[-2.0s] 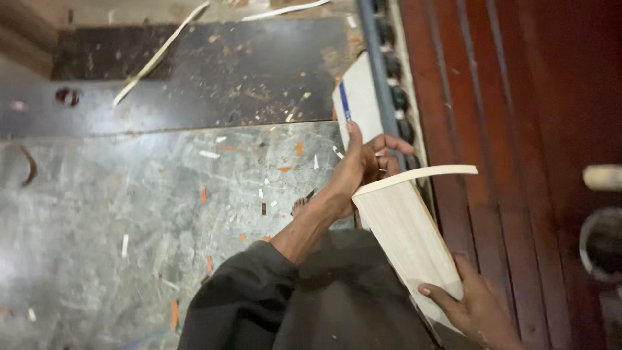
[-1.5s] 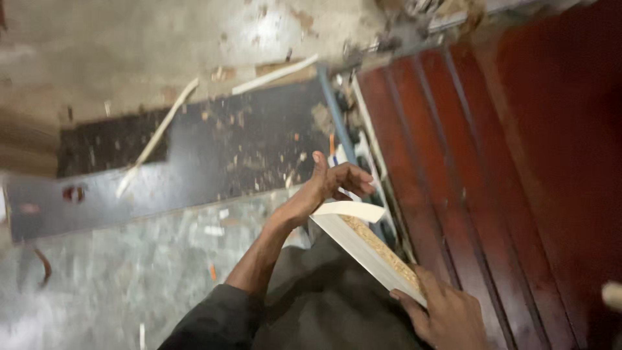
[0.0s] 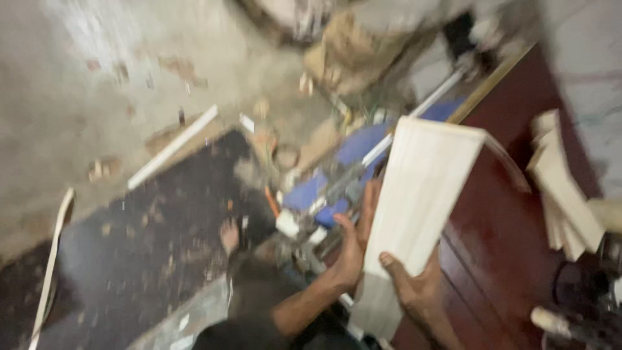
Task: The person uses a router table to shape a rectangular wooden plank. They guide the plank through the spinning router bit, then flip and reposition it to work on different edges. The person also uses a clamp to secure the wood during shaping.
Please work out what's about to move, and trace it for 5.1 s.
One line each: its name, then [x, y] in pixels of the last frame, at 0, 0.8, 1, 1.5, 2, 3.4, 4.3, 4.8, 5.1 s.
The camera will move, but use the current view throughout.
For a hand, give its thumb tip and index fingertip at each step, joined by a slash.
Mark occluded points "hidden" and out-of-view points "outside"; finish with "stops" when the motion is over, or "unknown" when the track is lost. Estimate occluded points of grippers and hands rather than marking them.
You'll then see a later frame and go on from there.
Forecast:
pale wooden plank with edge banding: [410, 214] [382, 217] [341, 276] [484, 159] [398, 181] [339, 274] [474, 177] stops
pale wooden plank: [569, 194] [569, 194] [569, 194] [569, 194] [569, 194] [569, 194] [569, 194] outside outside
left hand: [329, 189]/[376, 140] [272, 225]/[256, 144] [264, 250]/[286, 224] [278, 293]/[321, 151] [288, 215]/[331, 114] [318, 230]/[337, 184] [334, 257]/[319, 222] [337, 245]/[332, 222] [330, 237]/[317, 212]
right hand: [382, 265]/[394, 238] [372, 260]/[388, 198] [341, 274]/[350, 206] [417, 204]/[453, 152] [375, 206]/[385, 169] [341, 284]/[347, 272] [499, 192]/[532, 188] [532, 200]/[561, 174] [516, 348]/[542, 317]

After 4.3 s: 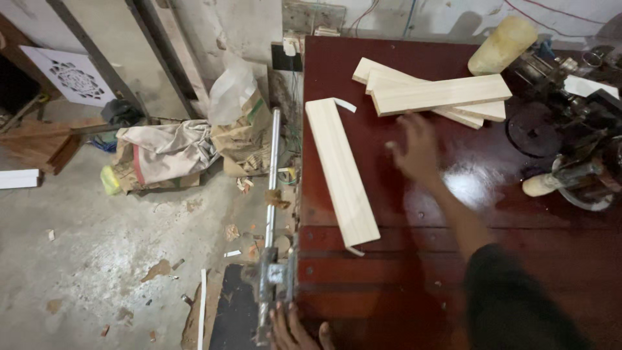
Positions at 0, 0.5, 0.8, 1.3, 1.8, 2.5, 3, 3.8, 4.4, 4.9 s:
pale wooden plank: [441, 94] [435, 99] [532, 227] outside outside outside outside outside outside [562, 218]
left hand: [323, 324]/[290, 309] [304, 322]/[281, 311] [292, 323]/[263, 316] outside outside [562, 253]/[548, 230] [557, 265]/[541, 247] outside/[610, 246] [606, 258]/[590, 236] [525, 237]/[512, 213]
right hand: [387, 144]/[401, 118] [415, 122]/[406, 90] [498, 265]/[478, 225] [601, 273]/[609, 248] [578, 256]/[575, 229] outside [607, 108]/[601, 109] outside outside [565, 247]/[569, 224]

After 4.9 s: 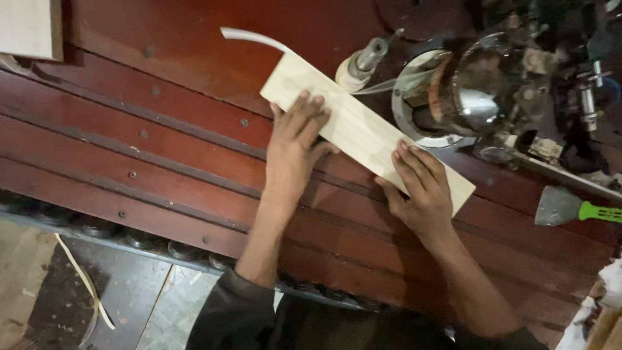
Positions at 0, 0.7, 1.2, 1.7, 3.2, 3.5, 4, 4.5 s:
pale wooden plank: [364, 136] [262, 112] [217, 145] [133, 131] [82, 157] [58, 152] outside [142, 141]
left hand: [336, 149]/[330, 112] [236, 142]/[208, 114] [210, 167]/[183, 108] [103, 234]/[77, 132] [115, 179]/[112, 111] [129, 166]/[105, 115] [93, 163]/[83, 98] [45, 122]/[32, 31]
right hand: [377, 179]/[393, 153] [288, 140]/[294, 107] [257, 170]/[259, 133] [176, 171]/[190, 137] [131, 192]/[114, 132] unknown

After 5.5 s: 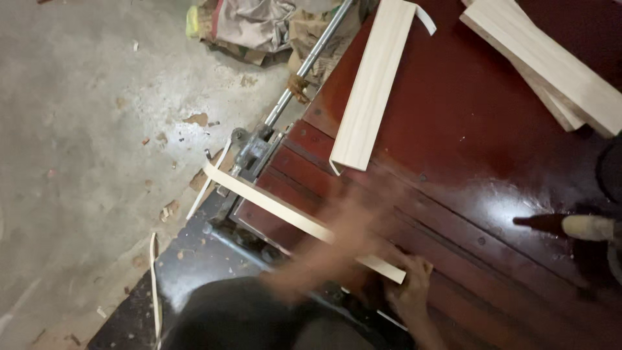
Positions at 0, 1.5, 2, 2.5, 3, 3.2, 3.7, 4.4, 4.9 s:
pale wooden plank: [321, 233] [335, 231] [319, 232] [341, 215] [333, 218] [330, 218] [327, 222] [351, 222] [281, 194]
left hand: [401, 245]/[413, 189] outside/[512, 310] [264, 153]/[262, 130] [499, 324]/[552, 291] [261, 137]/[268, 122] [423, 256]/[430, 215] [404, 274]/[410, 199] [448, 315]/[475, 258] [254, 224]/[245, 217]
right hand: [389, 270]/[396, 258] [385, 264]/[390, 255] [377, 267]/[383, 256] [394, 254]/[408, 242] [385, 256]/[396, 250] [391, 262]/[401, 253] [389, 266]/[398, 259] [391, 278]/[410, 254] [278, 195]/[254, 164]

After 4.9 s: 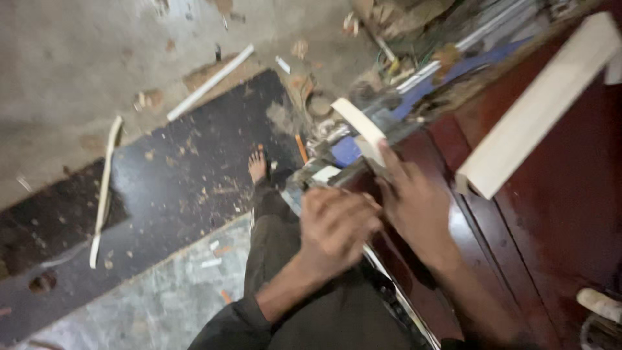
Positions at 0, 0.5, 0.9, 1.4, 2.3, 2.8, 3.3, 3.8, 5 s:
pale wooden plank: [398, 190] [398, 184] [399, 196] [406, 210] [418, 238] [413, 240] [416, 216] hidden [420, 250]
left hand: [378, 220]/[375, 211] [538, 299]/[578, 246] [498, 219]/[517, 159] [448, 201]/[470, 164] [409, 181]/[415, 188] [292, 32]/[366, 9] [238, 59]/[320, 18] [265, 77]/[374, 22] [404, 157]/[454, 115]
right hand: [383, 183]/[387, 142] [394, 206]/[402, 169] [393, 223]/[402, 186] [384, 233]/[399, 200] [370, 242]/[386, 210] [374, 246]/[379, 203] [361, 227]/[387, 195] [367, 168]/[373, 147] [410, 237]/[406, 249]

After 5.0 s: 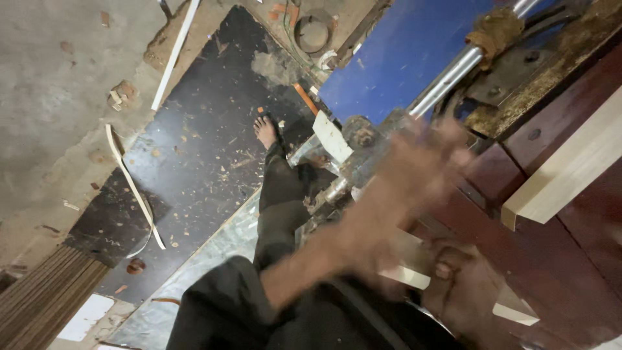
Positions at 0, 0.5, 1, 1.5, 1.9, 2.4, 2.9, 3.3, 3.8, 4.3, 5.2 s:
pale wooden plank: [452, 277] [466, 280] [449, 264] [446, 254] [447, 274] [445, 259] [460, 274] [467, 277] [453, 273] [452, 268] [419, 257]
left hand: [419, 314]/[495, 182] [461, 336]/[511, 239] [370, 191]/[461, 163] [406, 201]/[459, 129] [369, 231]/[451, 159] outside/[521, 280] [336, 204]/[441, 164] [354, 235]/[448, 155] [349, 245]/[414, 145] [350, 211]/[411, 127] [414, 273]/[363, 224]
right hand: [440, 262]/[436, 275] [421, 257]/[433, 256] [441, 241]/[456, 244] [458, 235]/[459, 228] [432, 231]/[454, 212] [431, 244]/[441, 231] [419, 250]/[428, 253] [415, 244]/[421, 250] [433, 232]/[431, 237] [437, 230]/[440, 238] [451, 233]/[450, 245]

